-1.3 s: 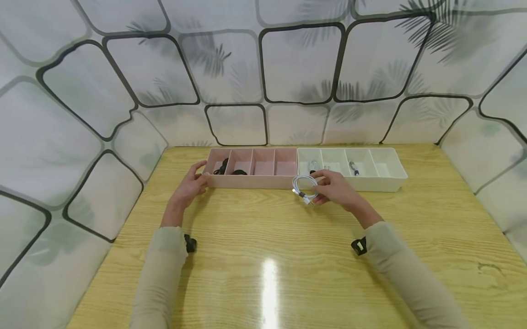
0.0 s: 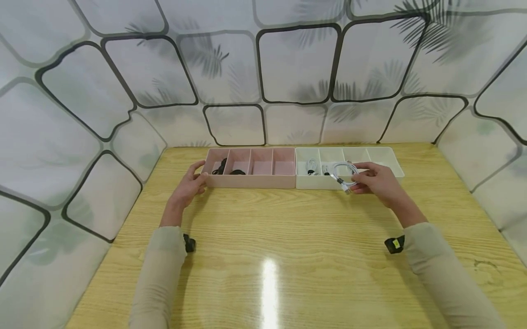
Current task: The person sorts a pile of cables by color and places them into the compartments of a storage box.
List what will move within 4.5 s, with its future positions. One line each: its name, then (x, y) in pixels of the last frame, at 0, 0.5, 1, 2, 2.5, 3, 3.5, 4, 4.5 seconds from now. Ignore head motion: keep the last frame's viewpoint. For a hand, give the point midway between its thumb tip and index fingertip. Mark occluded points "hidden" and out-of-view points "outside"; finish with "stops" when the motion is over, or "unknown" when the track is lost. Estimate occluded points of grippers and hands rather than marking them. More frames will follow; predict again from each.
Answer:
coiled white cable: (345, 175) (369, 165) (392, 161) (394, 162) (390, 163) (383, 168) stops
right hand: (352, 170) (378, 162) (396, 157) (398, 155) (395, 155) (391, 157) (393, 157) (399, 157) (402, 158)

